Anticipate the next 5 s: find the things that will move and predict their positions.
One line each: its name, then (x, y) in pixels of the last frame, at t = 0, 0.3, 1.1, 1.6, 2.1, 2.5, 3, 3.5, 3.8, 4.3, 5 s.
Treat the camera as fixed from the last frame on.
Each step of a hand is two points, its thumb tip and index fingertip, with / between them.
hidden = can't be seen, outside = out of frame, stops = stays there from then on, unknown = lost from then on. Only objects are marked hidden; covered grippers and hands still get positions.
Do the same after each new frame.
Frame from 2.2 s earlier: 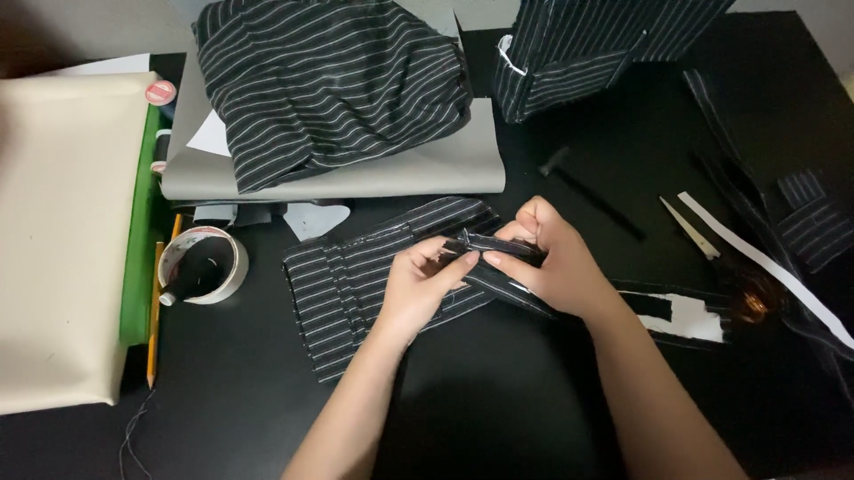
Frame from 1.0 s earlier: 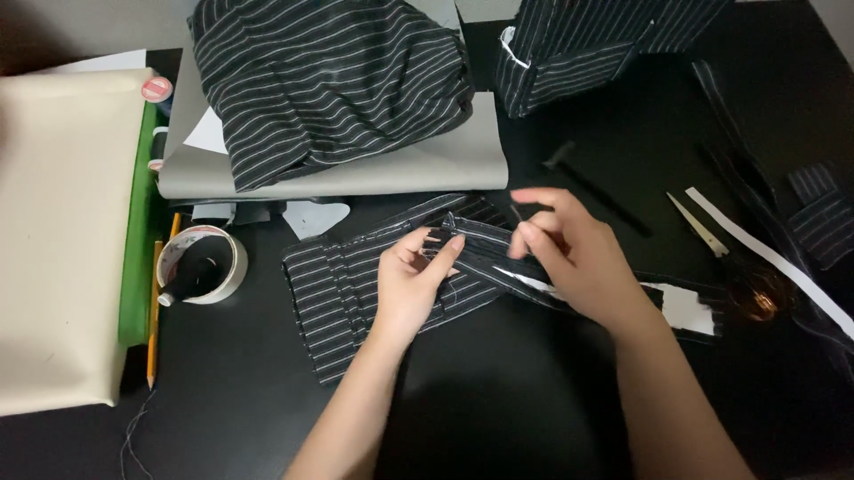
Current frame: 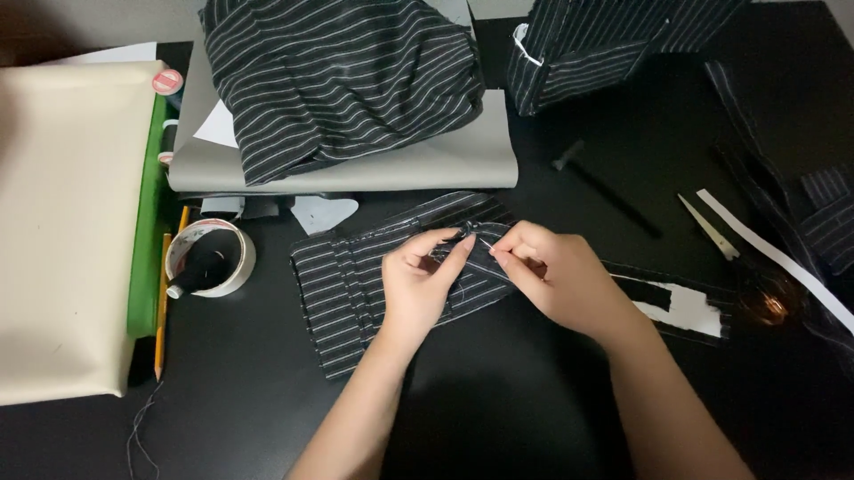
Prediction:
long pinstriped fabric strip with white backing: (617, 285) (598, 276) (595, 272) (589, 251) (590, 239) (583, 240) (589, 243) (589, 245) (524, 219) (529, 253) (559, 321)
sewing needle with thread: (486, 243) (480, 241) (477, 240) (481, 235) (484, 241) (470, 239) (486, 235) (477, 236) (469, 231) (457, 223) (495, 265)
left hand: (471, 247)/(462, 235) (469, 246)/(466, 230) (465, 238)/(456, 229) (470, 244)/(461, 232) (471, 245)/(473, 240) (461, 237)/(457, 231) (478, 247)/(475, 232) (474, 244)/(476, 230) (406, 212)/(403, 206) (450, 234)/(441, 221) (497, 262)/(495, 248)
right hand: (506, 261)/(496, 263) (494, 258)/(485, 259) (494, 257)/(483, 258) (495, 255)/(487, 256) (495, 247)/(488, 251) (480, 252)/(472, 247) (486, 249)/(480, 251) (479, 248)/(475, 247) (502, 271)/(479, 287) (523, 212)/(526, 208) (498, 250)/(495, 247)

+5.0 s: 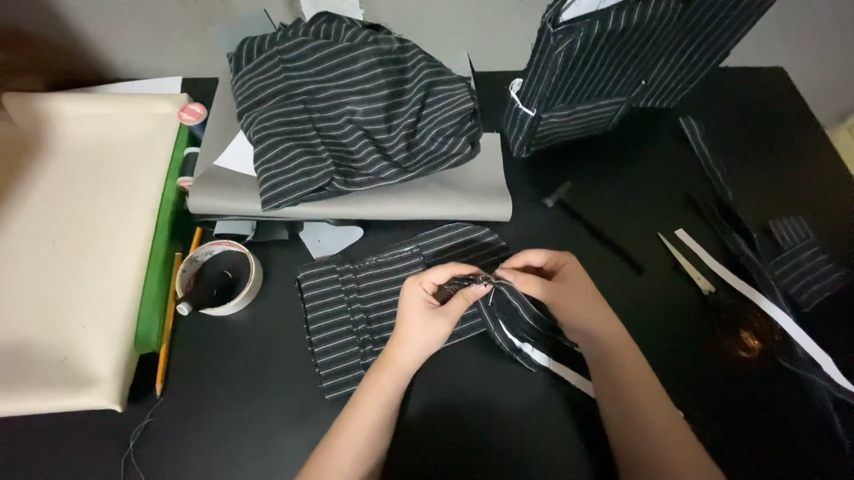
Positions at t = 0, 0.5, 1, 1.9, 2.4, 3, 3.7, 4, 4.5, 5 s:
long pinstriped fabric strip with white backing: (550, 344) (556, 352) (559, 357) (559, 357) (554, 349) (524, 267) (536, 285) (542, 309) (550, 269) (568, 280)
left hand: (493, 288)/(491, 275) (496, 287)/(491, 286) (496, 285)/(489, 284) (497, 286)/(494, 288) (481, 274)/(476, 277) (424, 237)/(461, 232) (459, 267)/(453, 248) (445, 265)/(442, 252) (470, 276)/(462, 261) (456, 264)/(442, 271)
right hand: (494, 277)/(491, 274) (589, 218)/(582, 218) (625, 206)/(603, 215) (543, 228)/(539, 232) (552, 228)/(537, 234) (527, 255)/(511, 249) (540, 261)/(559, 271) (537, 279)/(541, 294) (550, 270)/(581, 246) (609, 229)/(628, 253)

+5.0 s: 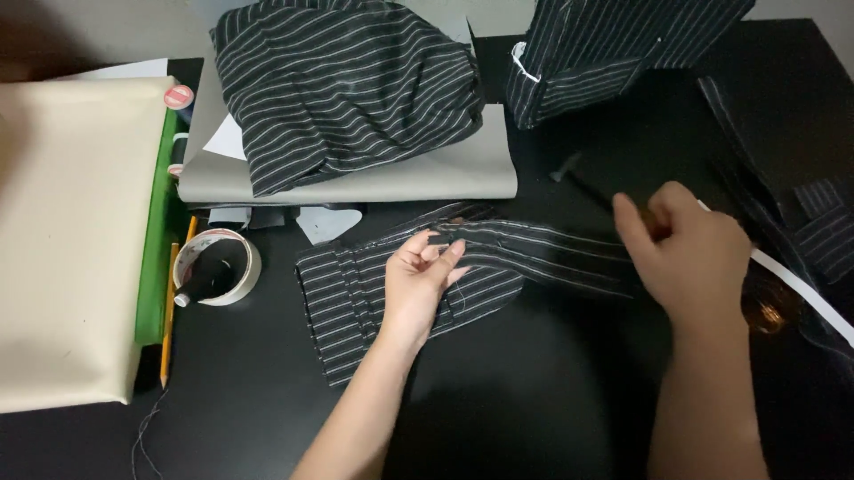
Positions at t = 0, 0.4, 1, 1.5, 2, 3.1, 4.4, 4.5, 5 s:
long pinstriped fabric strip with white backing: (580, 259) (617, 269) (638, 273) (633, 273) (579, 272) (623, 272) (636, 277) (631, 276) (617, 267)
left hand: (460, 245)/(446, 254) (486, 264)/(479, 250) (490, 262)/(460, 223) (485, 265)/(483, 260) (483, 262)/(479, 265) (491, 267)/(476, 259) (475, 256)/(463, 254) (477, 256)/(462, 254) (467, 246)/(462, 247)
right hand: (625, 203)/(645, 229) (520, 251)/(547, 248) (530, 238)/(570, 237) (525, 263)/(563, 248) (567, 213)/(568, 215) (520, 271)/(557, 247) (518, 249)/(523, 250) (524, 251)/(522, 250) (511, 260)/(509, 257)

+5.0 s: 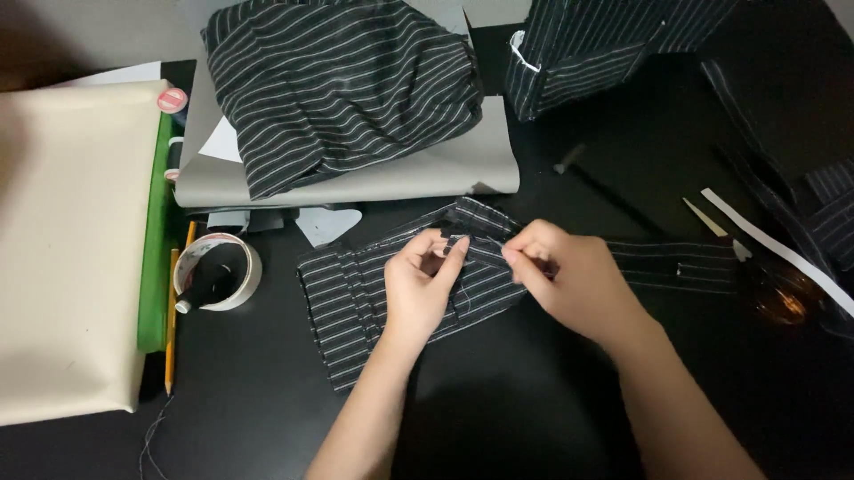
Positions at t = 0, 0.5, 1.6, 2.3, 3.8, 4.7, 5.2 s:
long pinstriped fabric strip with white backing: (619, 261) (603, 263) (596, 244) (559, 235) (567, 315) (583, 321) (575, 305)
left hand: (465, 244)/(461, 245) (468, 245)/(464, 249) (469, 249)/(466, 239) (428, 230)/(429, 242) (479, 268)/(478, 260) (482, 262)/(480, 263) (482, 255)/(479, 259)
right hand: (510, 257)/(508, 255) (503, 262)/(495, 266) (491, 256)/(487, 271) (531, 392)/(481, 342) (588, 196)/(580, 192) (536, 260)/(537, 235) (540, 237)/(536, 227)

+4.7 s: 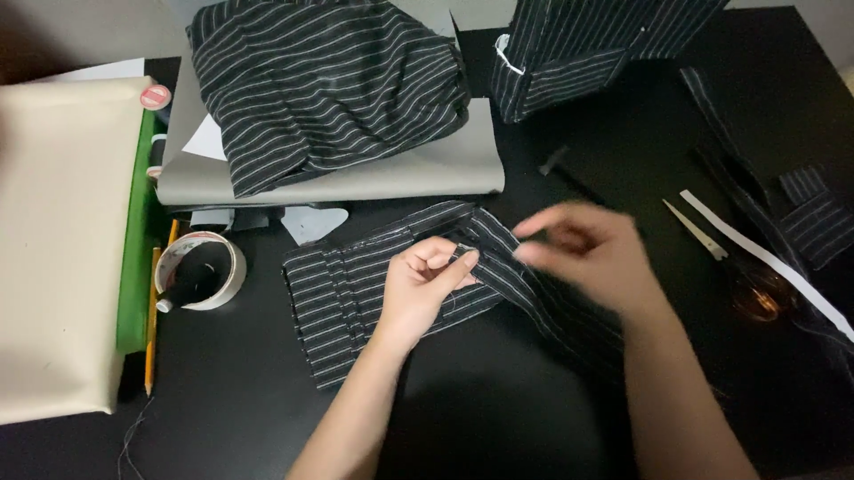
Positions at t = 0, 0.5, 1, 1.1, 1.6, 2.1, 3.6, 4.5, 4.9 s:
long pinstriped fabric strip with white backing: (567, 317) (559, 301) (566, 309) (566, 310) (564, 317) (553, 314) (521, 259) (539, 254) (550, 263)
left hand: (469, 259)/(467, 261) (469, 253)/(465, 257) (465, 256)/(447, 268) (461, 255)/(444, 268) (457, 262)/(439, 276) (451, 241)/(457, 238) (419, 235)/(418, 228) (415, 233)/(417, 226) (415, 230)/(411, 230)
right hand: (521, 257)/(522, 232) (525, 235)/(521, 224) (621, 169)/(624, 180) (630, 170)/(658, 194) (688, 175)/(709, 183) (502, 277)/(524, 242) (540, 251)/(553, 220) (542, 249)/(570, 225) (564, 242)/(603, 239)

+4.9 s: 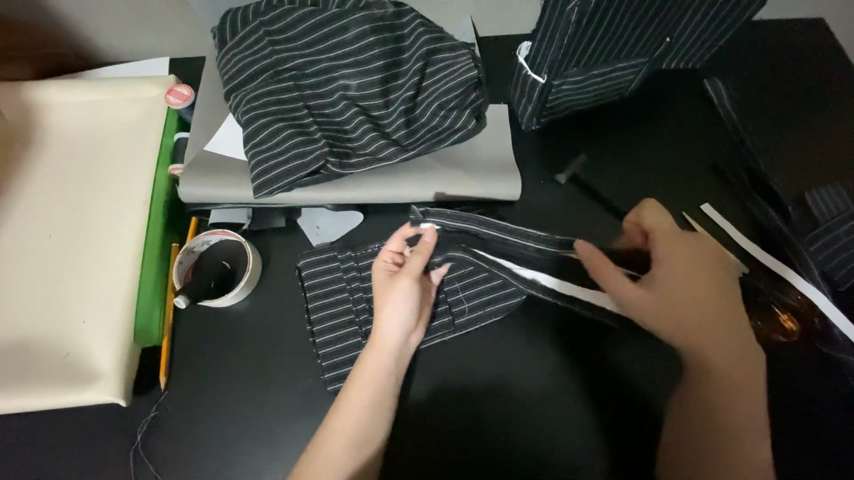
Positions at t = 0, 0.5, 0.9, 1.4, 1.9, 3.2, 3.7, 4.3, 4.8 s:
long pinstriped fabric strip with white backing: (567, 273) (571, 295) (550, 293) (549, 291) (547, 297) (581, 303) (561, 296) (617, 291) (606, 281)
sewing needle with thread: hidden hidden hidden hidden hidden hidden (518, 258) (493, 261) (490, 259)
left hand: (431, 235)/(427, 235) (484, 261)/(486, 244) (488, 261)/(480, 228) (494, 266)/(481, 243) (491, 264)/(477, 233) (482, 260)/(480, 262) (473, 256)/(469, 265) (474, 257)/(470, 258) (474, 256)/(472, 251)
right hand: (582, 253)/(623, 251) (548, 245)/(560, 226) (519, 248)/(552, 246) (521, 244)/(552, 245) (518, 262)/(551, 255) (564, 240)/(545, 238) (536, 259)/(528, 263) (507, 278)/(509, 283) (509, 277)/(498, 274)

